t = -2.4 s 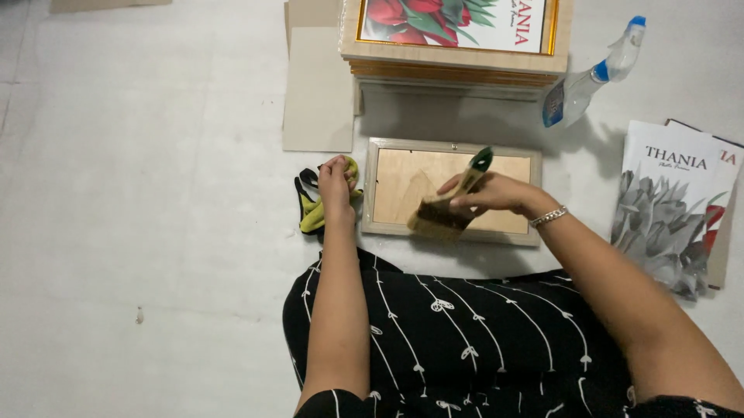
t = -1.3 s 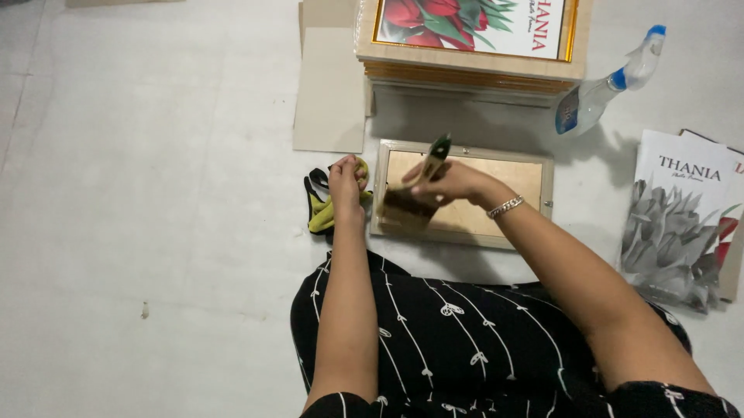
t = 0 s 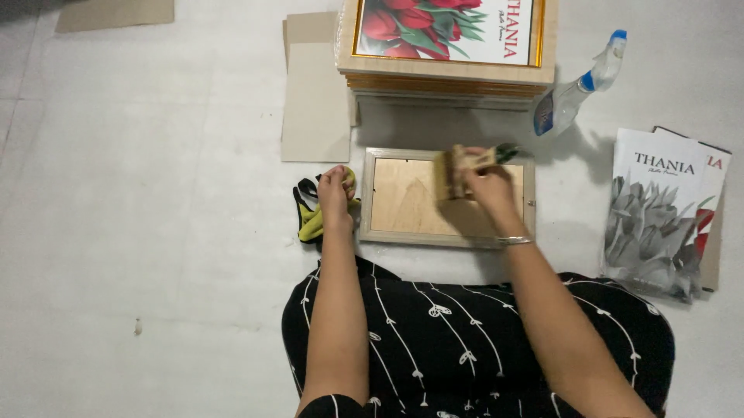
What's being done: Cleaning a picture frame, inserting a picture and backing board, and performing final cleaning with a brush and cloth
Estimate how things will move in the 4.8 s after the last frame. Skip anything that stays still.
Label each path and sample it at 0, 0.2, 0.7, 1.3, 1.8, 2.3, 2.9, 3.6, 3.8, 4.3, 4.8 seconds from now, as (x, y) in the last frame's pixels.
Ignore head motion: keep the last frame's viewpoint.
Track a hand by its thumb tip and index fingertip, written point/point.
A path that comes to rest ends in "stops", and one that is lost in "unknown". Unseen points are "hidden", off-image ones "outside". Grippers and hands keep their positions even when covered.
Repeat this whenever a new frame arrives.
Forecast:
wide paintbrush with green-tipped handle: (468, 168) (392, 186) (554, 193) (478, 201) (405, 213) (574, 183) (587, 166) (579, 182) stops
black picture frame with wooden back: (448, 199) (448, 199) (448, 199) (448, 199) (448, 199) (448, 199) (448, 199) (443, 196) (443, 196) (457, 174) (459, 169)
left hand: (340, 169)/(340, 169) (339, 169)/(340, 170) (342, 170)/(343, 170) (340, 168)/(340, 170) (340, 167)/(341, 169) (342, 169)/(344, 171) (358, 179)/(348, 176) (372, 189)/(348, 178) (375, 190)/(352, 177) (370, 178)/(350, 158) (366, 171)/(349, 149)
right hand: (455, 169)/(465, 163) (384, 187)/(392, 173) (541, 194)/(551, 200) (468, 205)/(472, 193) (396, 218)/(396, 198) (562, 192)/(564, 174) (568, 167)/(571, 163) (511, 191)/(530, 181) (506, 193)/(524, 178) (535, 182)/(549, 165) (553, 176)/(560, 159)

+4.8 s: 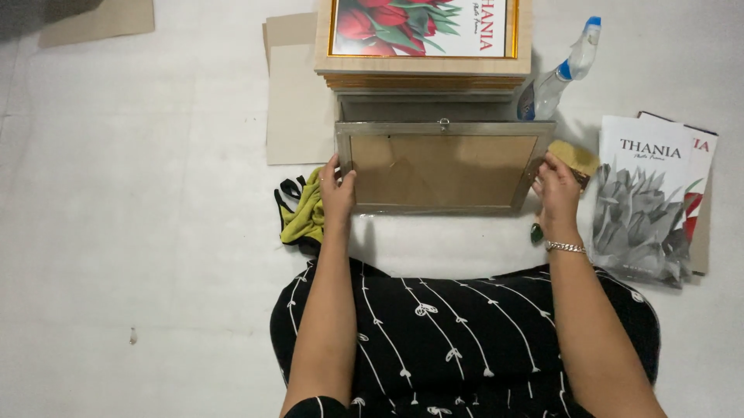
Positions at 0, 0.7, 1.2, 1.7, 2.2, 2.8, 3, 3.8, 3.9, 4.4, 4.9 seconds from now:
wide paintbrush with green-tipped handle: (570, 171) (570, 171) (570, 171) (570, 171) (559, 177) (572, 205) (558, 205) (520, 148) (506, 182) (384, 212) (368, 214)
black picture frame with wooden back: (442, 168) (454, 168) (448, 195) (434, 192) stops
left hand: (354, 174)/(336, 153) (328, 161)/(332, 161) (343, 188)/(340, 188) (349, 200)/(346, 183) (350, 196)/(335, 185) (346, 188)/(334, 182) (347, 186)/(340, 181) (348, 183)/(345, 175) (347, 181)/(343, 173) (332, 173)/(328, 167) (325, 171)/(321, 165)
right hand: (541, 169)/(549, 151) (572, 156)/(568, 151) (549, 191)/(551, 189) (519, 190)/(525, 179) (530, 203)/(562, 194) (585, 166)/(608, 168) (548, 198)/(565, 202) (534, 139)/(541, 129) (522, 167)/(526, 164) (401, 209)/(406, 202) (387, 190)/(392, 191)

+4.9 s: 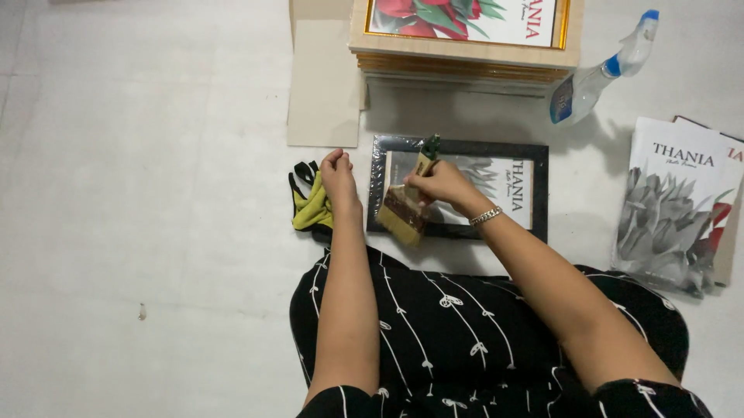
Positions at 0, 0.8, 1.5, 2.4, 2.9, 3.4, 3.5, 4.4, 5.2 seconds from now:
wide paintbrush with green-tipped handle: (409, 201) (452, 153) (570, 168) (545, 169) (428, 160) (561, 174) (549, 168) (561, 153) (426, 118)
yellow-green cloth with black trim: (312, 200) (312, 193) (321, 170) (314, 163) (319, 167) stops
left hand: (346, 157)/(340, 150) (342, 163)/(338, 156) (335, 159)/(329, 152) (350, 148)/(342, 139) (352, 174)/(349, 169) (349, 176)/(346, 173) (352, 175)/(349, 171) (357, 168)/(355, 173) (355, 169)/(355, 169)
right hand: (408, 181)/(412, 182) (453, 157)/(454, 145) (572, 158)/(568, 151) (548, 151)/(548, 148) (434, 149)/(432, 145) (558, 170)/(563, 173) (541, 162)/(548, 169) (560, 151)/(560, 147) (419, 115)/(426, 118)

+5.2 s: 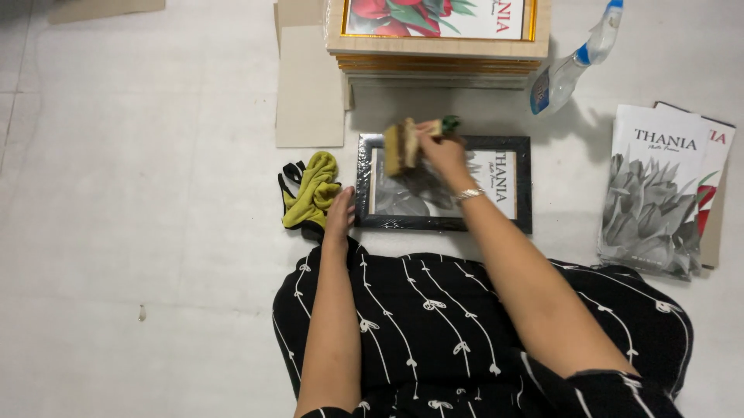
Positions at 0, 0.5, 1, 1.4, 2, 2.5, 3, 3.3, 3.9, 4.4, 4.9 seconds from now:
wide paintbrush with green-tipped handle: (415, 139) (534, 147) (363, 161) (491, 170) (395, 182) (452, 196) (494, 185) (371, 182) (559, 159) (380, 159) (449, 157)
left hand: (349, 189)/(351, 186) (352, 189)/(354, 187) (334, 179)/(345, 179) (329, 180)/(346, 181) (314, 181)/(338, 178) (312, 182)/(339, 176) (315, 183)/(341, 177) (316, 181)/(344, 177) (321, 182)/(346, 178) (322, 183)/(347, 178) (339, 181)/(346, 183)
right hand: (409, 135)/(417, 137) (530, 140)/(542, 144) (358, 163)/(359, 155) (494, 166)/(501, 163) (391, 186)/(396, 176) (456, 191)/(462, 186) (488, 185)/(497, 187) (368, 178)/(367, 174) (551, 154)/(561, 156) (373, 162)/(378, 152) (448, 153)/(450, 143)

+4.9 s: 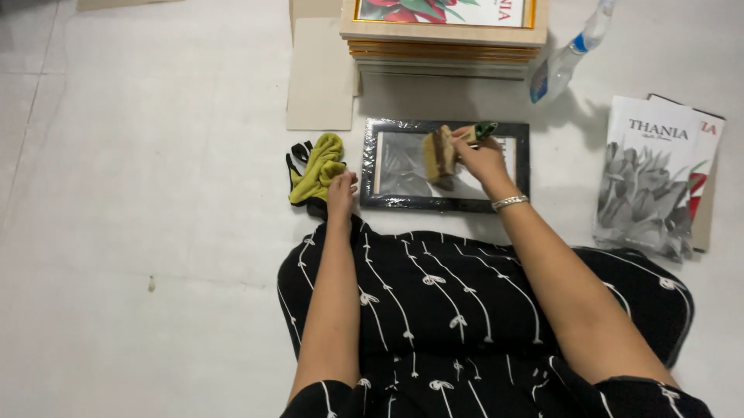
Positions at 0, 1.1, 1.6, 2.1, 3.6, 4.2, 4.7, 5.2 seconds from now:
wide paintbrush with green-tipped handle: (453, 147) (521, 163) (402, 184) (556, 159) (388, 146) (553, 155) (382, 164) (531, 180)
left hand: (348, 170)/(354, 174) (377, 202)/(361, 199) (368, 182)/(363, 181) (372, 184)/(353, 174) (369, 180)/(358, 173) (368, 177)/(359, 170) stops
right hand: (453, 143)/(454, 134) (520, 158)/(521, 152) (393, 181)/(404, 176) (550, 159)/(555, 151) (382, 153)/(386, 137) (547, 148)/(555, 149) (377, 160)/(379, 152) (522, 174)/(533, 176)

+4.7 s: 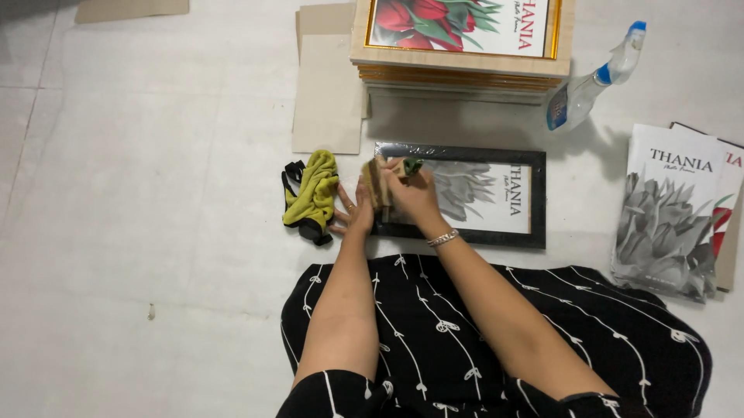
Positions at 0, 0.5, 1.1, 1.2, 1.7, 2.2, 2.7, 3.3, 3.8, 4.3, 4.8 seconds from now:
wide paintbrush with green-tipped handle: (385, 180) (542, 200) (391, 210) (406, 214) (532, 204) (504, 186) (489, 165) (445, 180) (432, 159) (425, 132) (413, 142)
left hand: (366, 183)/(357, 182) (367, 183)/(358, 178) (357, 177)/(349, 173) (359, 179)/(353, 176) (380, 189)/(356, 178) (378, 196)/(355, 181) (371, 194)/(356, 182) (370, 194)/(357, 181) (372, 196)/(358, 182) (366, 190)/(359, 182) (363, 187)/(358, 180)
right hand: (380, 176)/(382, 166) (533, 194)/(544, 195) (385, 211)/(387, 203) (401, 210)/(402, 203) (539, 198)/(540, 190) (510, 174)/(506, 168) (493, 155)/(497, 143) (444, 166)/(448, 159) (431, 159)/(439, 142) (419, 137)/(426, 124) (407, 130)/(416, 125)

